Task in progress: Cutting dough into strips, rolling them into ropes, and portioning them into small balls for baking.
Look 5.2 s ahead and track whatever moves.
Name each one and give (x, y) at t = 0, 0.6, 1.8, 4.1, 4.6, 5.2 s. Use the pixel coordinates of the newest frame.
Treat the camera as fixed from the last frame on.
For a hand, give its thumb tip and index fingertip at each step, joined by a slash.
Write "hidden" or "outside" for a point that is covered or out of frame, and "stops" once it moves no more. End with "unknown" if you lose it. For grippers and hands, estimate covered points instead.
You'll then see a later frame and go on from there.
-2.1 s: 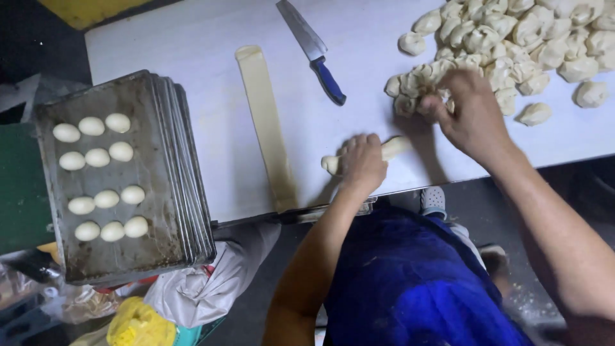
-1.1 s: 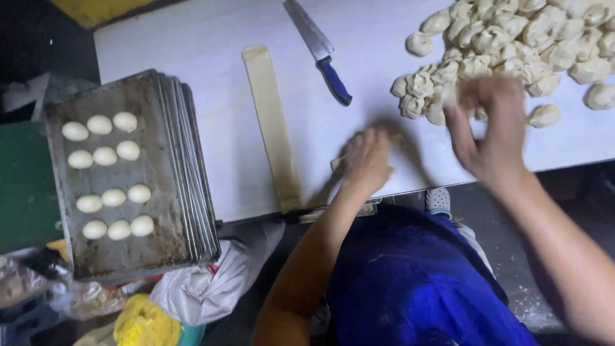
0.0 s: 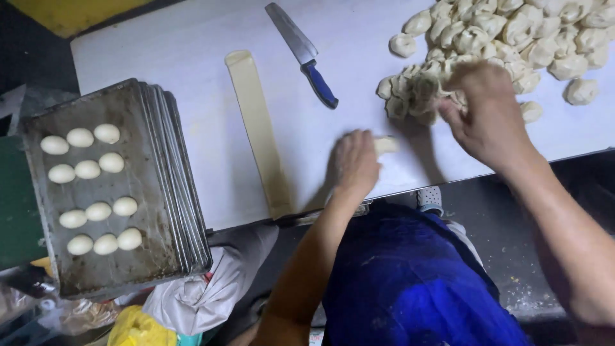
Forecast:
short dough rope: (379, 147) hidden (375, 159) hidden hidden hidden
long dough strip: (258, 135) (258, 135) (258, 135) (247, 120) (278, 131) (360, 158)
left hand: (376, 166)/(369, 135) (378, 156)/(373, 146) (372, 171)/(367, 141) (234, 43)/(231, 56) (112, 115)/(155, 126) (320, 178)/(302, 158)
right hand: (436, 103)/(448, 86) (374, 131)/(377, 138) (390, 138)/(383, 146) (269, 192)/(281, 163) (416, 153)/(392, 130) (320, 193)/(312, 160)

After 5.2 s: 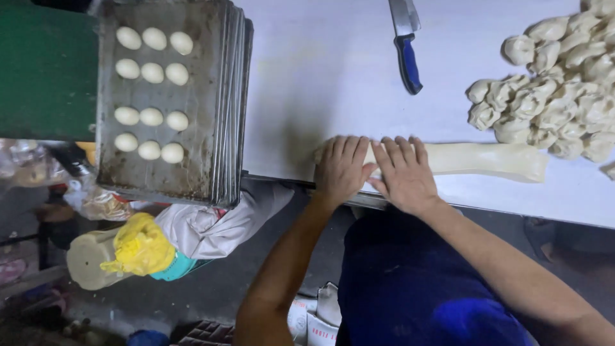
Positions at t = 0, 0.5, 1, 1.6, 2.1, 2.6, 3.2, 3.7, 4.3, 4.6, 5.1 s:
long dough strip: (432, 159) (405, 157) (398, 141) (409, 151) (415, 153) (358, 170) (313, 158) (325, 147) (353, 161) (351, 159) (337, 160)
left hand: (377, 164)/(366, 137) (339, 158)/(330, 144) (334, 97)/(329, 69) (322, 148)/(306, 135) (410, 163)/(389, 141) (350, 190)/(343, 149) (374, 178)/(371, 152) (397, 134)/(391, 117) (427, 159)/(424, 137) (421, 136)/(418, 114) (422, 188)/(429, 157)
right hand: (369, 179)/(375, 143) (349, 172)/(357, 143) (339, 113)/(341, 96) (344, 153)/(357, 140) (448, 171)/(469, 141) (382, 194)/(389, 155) (393, 191)/(403, 162) (408, 133)/(414, 118) (430, 172)/(429, 155) (423, 142)/(422, 123) (443, 183)/(461, 160)

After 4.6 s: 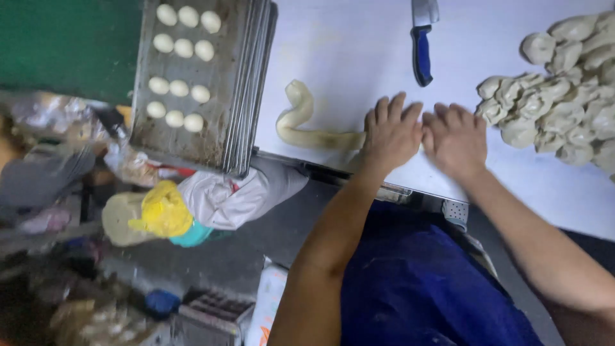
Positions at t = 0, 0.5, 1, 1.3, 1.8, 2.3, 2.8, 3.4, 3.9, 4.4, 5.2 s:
long dough strip: (351, 141) (344, 144) (329, 139) (334, 139) (338, 143) (315, 137) (309, 133) (309, 132) (301, 134) (293, 130) (285, 124)
left hand: (420, 126)/(420, 105) (417, 177)/(427, 147) (400, 177)/(416, 145) (428, 175)/(428, 169) (419, 167)/(419, 146) (388, 174)/(401, 152) (421, 148)/(422, 125) (381, 161)/(387, 146) (397, 157)/(407, 125) (372, 155)/(379, 131) (339, 147)/(351, 120)
right hand: (424, 132)/(426, 114) (440, 176)/(460, 155) (429, 150)/(421, 168) (442, 154)/(440, 178) (453, 176)/(469, 166) (410, 146)/(408, 157) (285, 196)/(291, 201) (396, 135)/(395, 145) (353, 180)/(365, 182) (388, 126)/(388, 131) (362, 124)/(362, 132)

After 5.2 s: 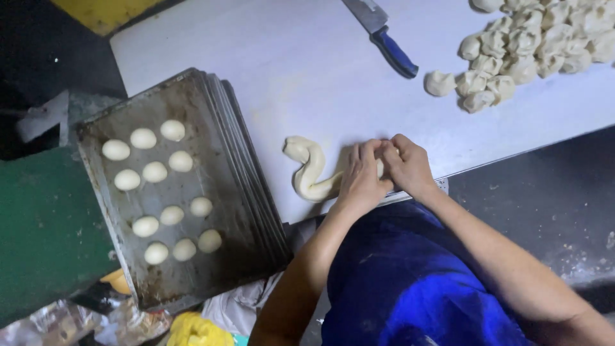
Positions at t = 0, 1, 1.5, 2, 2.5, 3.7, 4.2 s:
long dough strip: (311, 188) (305, 182) (346, 173) (333, 171) (326, 165) (334, 159) (334, 157)
left hand: (385, 177)/(381, 146) (380, 176)/(362, 145) (441, 121)/(434, 123) (403, 155)/(398, 135) (414, 123)/(399, 118) (381, 157)/(374, 145) (400, 134)/(393, 138)
right hand: (386, 144)/(386, 151) (368, 146)/(369, 155) (443, 218)/(446, 230) (409, 127)/(410, 131) (423, 208)/(412, 210) (434, 116)/(440, 100) (412, 160)/(406, 178)

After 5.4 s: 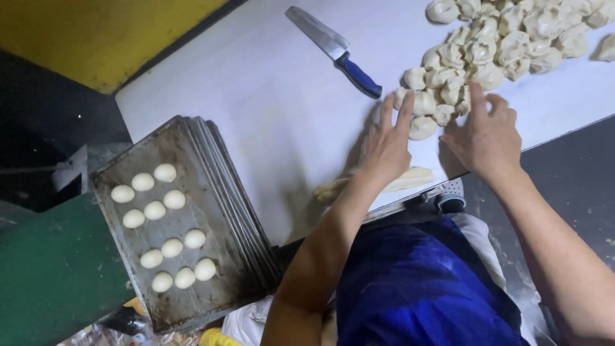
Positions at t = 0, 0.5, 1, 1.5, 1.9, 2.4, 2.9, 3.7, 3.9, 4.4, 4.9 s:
long dough strip: (384, 182) (384, 182) (357, 186) (353, 181) (351, 178) (346, 188) (355, 165) (365, 170) (364, 170) (353, 143) (351, 165)
pile of dough pieces: (495, 50) (471, 40) (501, 28) stops
left hand: (397, 144)/(407, 94) (411, 64)/outside (390, 192)/(384, 170) (408, 166)/(405, 159) (385, 169)/(379, 145) (392, 176)/(387, 163) (373, 180)/(362, 157) (377, 165)/(369, 149) (363, 174)/(358, 160) (368, 133)/(364, 138) (354, 185)/(337, 161)
right hand: (442, 138)/(472, 82) (478, 51)/outside (392, 178)/(393, 164) (410, 151)/(409, 158) (431, 163)/(443, 144) (388, 144)/(390, 150) (408, 143)/(406, 132) (376, 173)/(390, 171) (371, 148)/(375, 155) (370, 243)/(366, 251) (378, 170)/(371, 145)

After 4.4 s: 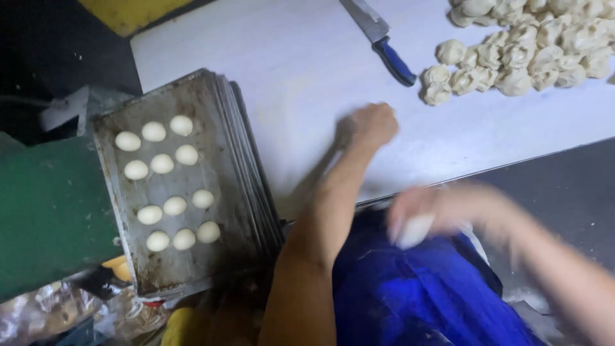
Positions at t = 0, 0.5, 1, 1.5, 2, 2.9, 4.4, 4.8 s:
long dough strip: (372, 130) (368, 150) (362, 167) (384, 162) (391, 135) (399, 154) (490, 129) hidden
left hand: (392, 121)/(384, 126) (372, 168)/(359, 142) (372, 176)/(367, 144) (393, 176)/(384, 144) (394, 134)/(392, 135) (402, 169)/(399, 130) (444, 139)/(436, 133) (478, 141)/(505, 169)
right hand: (395, 218)/(390, 226) (396, 158)/(393, 132) (374, 151)/(374, 142) (390, 141)/(393, 145) (409, 138)/(405, 149) (410, 133)/(407, 139) (470, 123)/(464, 130) (509, 142)/(502, 144)

